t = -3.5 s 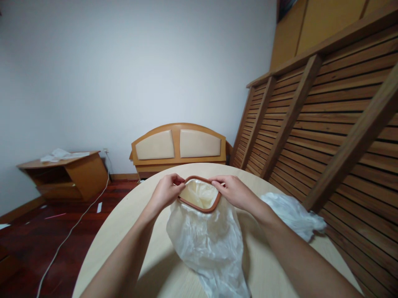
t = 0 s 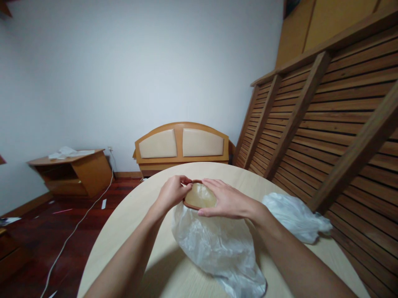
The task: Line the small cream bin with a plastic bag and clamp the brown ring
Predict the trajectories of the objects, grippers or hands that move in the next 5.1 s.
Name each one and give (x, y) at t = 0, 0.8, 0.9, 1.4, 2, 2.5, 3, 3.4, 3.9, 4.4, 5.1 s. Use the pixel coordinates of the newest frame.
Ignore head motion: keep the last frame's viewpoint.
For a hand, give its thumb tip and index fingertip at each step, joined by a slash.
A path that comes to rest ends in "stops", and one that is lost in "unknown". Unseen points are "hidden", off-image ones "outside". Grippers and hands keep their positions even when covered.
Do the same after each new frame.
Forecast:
brown ring: (201, 195) (199, 196) (198, 197) (200, 194) (198, 195) (201, 196) (203, 181) (210, 174) (219, 167) (231, 160) (240, 158)
white plastic bag: (216, 243) (215, 245) (214, 245) (215, 241) (214, 241) (216, 244) (219, 224) (222, 202) (218, 190) (228, 182) (237, 182)
small cream bin: (201, 204) (199, 205) (198, 205) (200, 202) (198, 203) (202, 204) (204, 204) (210, 189) (218, 182) (228, 174) (236, 175)
left hand: (191, 185)/(192, 185) (190, 185)/(196, 184) (189, 185)/(194, 181) (196, 181)/(198, 180) (193, 181)/(196, 177) (194, 190)/(198, 179) (204, 189)/(205, 181) (203, 196)/(203, 177) (198, 207)/(198, 201) (196, 206)/(199, 204) (194, 206)/(197, 204)
right hand: (198, 214)/(197, 183) (194, 215)/(195, 183) (193, 215)/(194, 182) (196, 212)/(196, 180) (195, 214)/(193, 180) (196, 217)/(195, 181) (205, 199)/(202, 196) (216, 182)/(211, 182) (225, 175)/(215, 170) (231, 164)/(224, 160) (234, 164)/(231, 157)

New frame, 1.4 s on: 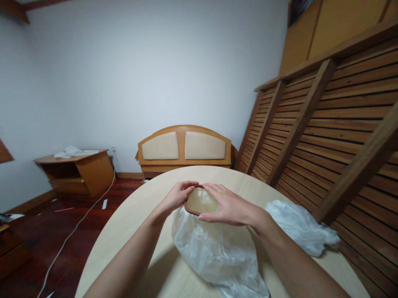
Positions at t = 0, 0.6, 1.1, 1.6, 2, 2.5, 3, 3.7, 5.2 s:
brown ring: (203, 200) (201, 201) (204, 202) (206, 187) (213, 180) (222, 173) (235, 166) (243, 164) (251, 166)
white plastic bag: (218, 250) (216, 251) (218, 253) (222, 233) (224, 209) (221, 197) (230, 188) (240, 188) (250, 190)
small cream bin: (203, 209) (201, 210) (205, 211) (207, 211) (213, 196) (221, 188) (231, 180) (239, 181) (250, 184)
left hand: (199, 187)/(201, 186) (196, 187)/(199, 182) (197, 195)/(200, 184) (206, 196)/(208, 187) (205, 202)/(205, 182) (199, 212)/(200, 206) (198, 211)/(201, 210) (196, 212)/(199, 209) unknown
right hand: (198, 219)/(198, 186) (197, 221)/(196, 185) (198, 224)/(198, 186) (208, 205)/(205, 202) (219, 188)/(213, 188) (227, 181)/(218, 175) (234, 170)/(227, 166) (237, 170)/(234, 163) (213, 227)/(212, 211)

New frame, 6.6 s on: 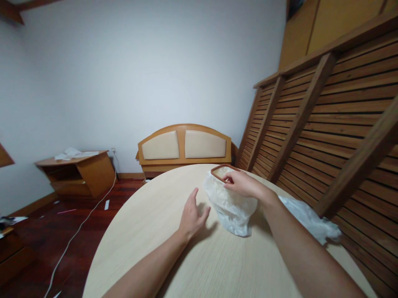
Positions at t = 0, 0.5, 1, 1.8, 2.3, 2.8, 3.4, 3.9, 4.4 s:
brown ring: (225, 173) (217, 187) (220, 197) (223, 186) (232, 176) (249, 208) (215, 296) (223, 293) (223, 293)
white plastic bag: (231, 205) (234, 230) (238, 241) (242, 242) (237, 237) (207, 209) (213, 208) (216, 201) (214, 205)
small cream bin: (224, 192) (219, 206) (220, 212) (225, 217) (220, 210) (198, 196) (202, 197) stops
left hand: (207, 208)/(198, 189) (209, 208)/(196, 191) (206, 213)/(207, 200) (207, 210)/(202, 194) (207, 208)/(211, 207) (193, 196)/(194, 195) (191, 198)/(192, 185) (194, 202)/(197, 188) (195, 203)/(197, 187)
right hand: (224, 183)/(223, 184) (211, 202)/(212, 174) (215, 216)/(211, 183) (218, 200)/(215, 170) (227, 195)/(226, 161) (232, 212)/(228, 199) outside/(189, 272) (215, 240)/(209, 228) (217, 233)/(217, 235)

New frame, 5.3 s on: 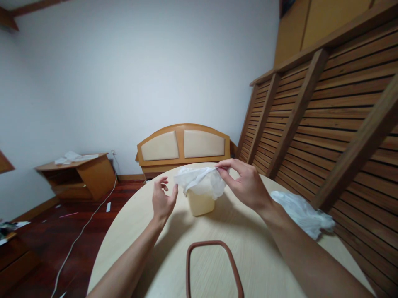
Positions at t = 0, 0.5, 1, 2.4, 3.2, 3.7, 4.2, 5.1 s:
white plastic bag: (201, 180) (206, 179) (205, 180) (209, 181) (215, 202) (212, 203) (215, 191) (224, 193)
left hand: (175, 185)/(168, 180) (185, 193)/(188, 188) (178, 186)/(179, 185) (182, 193)/(185, 194) (178, 182)/(183, 185) (185, 188)/(182, 179) (177, 183)/(172, 180) (194, 212)/(190, 213)
right hand: (220, 168)/(216, 168) (221, 162)/(218, 162) (222, 172)/(219, 166) (233, 168)/(236, 178) (227, 174)/(227, 169) (226, 171)/(224, 175) (239, 165)/(237, 156) (256, 193)/(240, 170)

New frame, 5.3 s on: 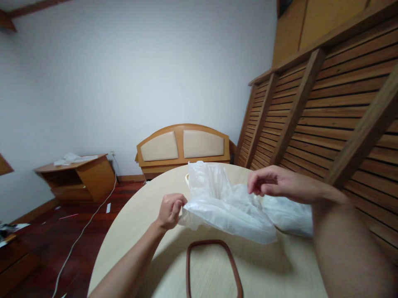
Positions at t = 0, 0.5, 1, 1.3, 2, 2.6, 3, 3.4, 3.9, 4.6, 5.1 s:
white plastic bag: (224, 207) (243, 243) (239, 236) (229, 241) (202, 198) (212, 196) (213, 173) (227, 192) (189, 201) (162, 213) (155, 212)
left hand: (183, 200)/(185, 213) (206, 224)/(206, 199) (213, 212)/(199, 178) (205, 198)/(199, 190) (164, 176)/(165, 171) (168, 154)/(168, 148) (146, 163)/(133, 149) (204, 192)/(208, 170) (185, 166)/(193, 162) (172, 201)/(170, 180) (173, 206)/(165, 193)
right hand: (254, 190)/(250, 194) (233, 202)/(236, 204) (220, 190)/(222, 191) (208, 204)/(202, 180) (215, 191)/(210, 160) (223, 197)/(209, 186) (246, 179)/(233, 175) (241, 188)/(219, 163) (192, 217)/(185, 181) (233, 172)/(227, 161) (285, 204)/(284, 198)

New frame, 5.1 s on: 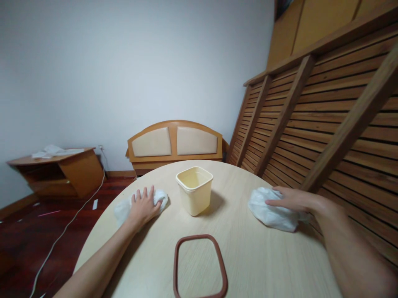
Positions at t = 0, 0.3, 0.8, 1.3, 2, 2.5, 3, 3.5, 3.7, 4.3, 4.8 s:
white plastic bag: (141, 208) (129, 215) stops
knotted white plastic bag: (275, 209) (257, 214) (242, 227) (206, 277) (207, 278) (206, 286) (196, 233) (192, 230) (192, 226) (190, 227) (207, 238)
left hand: (160, 202)/(152, 189) (175, 206)/(179, 189) (236, 231)/(226, 199) (230, 217)/(224, 217) (197, 252)/(199, 247) (188, 225)/(195, 225) (203, 211)/(205, 198) (199, 183)/(195, 187) (202, 184)/(198, 187) (201, 184)/(190, 185) (196, 175)/(190, 173)
right hand: (267, 200)/(267, 194) (274, 228)/(251, 196) (240, 206)/(227, 195) (213, 193)/(211, 185) (206, 223)/(209, 222) (188, 281)/(183, 258) (210, 208)/(207, 204) (201, 196)/(203, 186) (203, 186)/(206, 186) (201, 190)/(195, 181) (206, 186)/(210, 186)

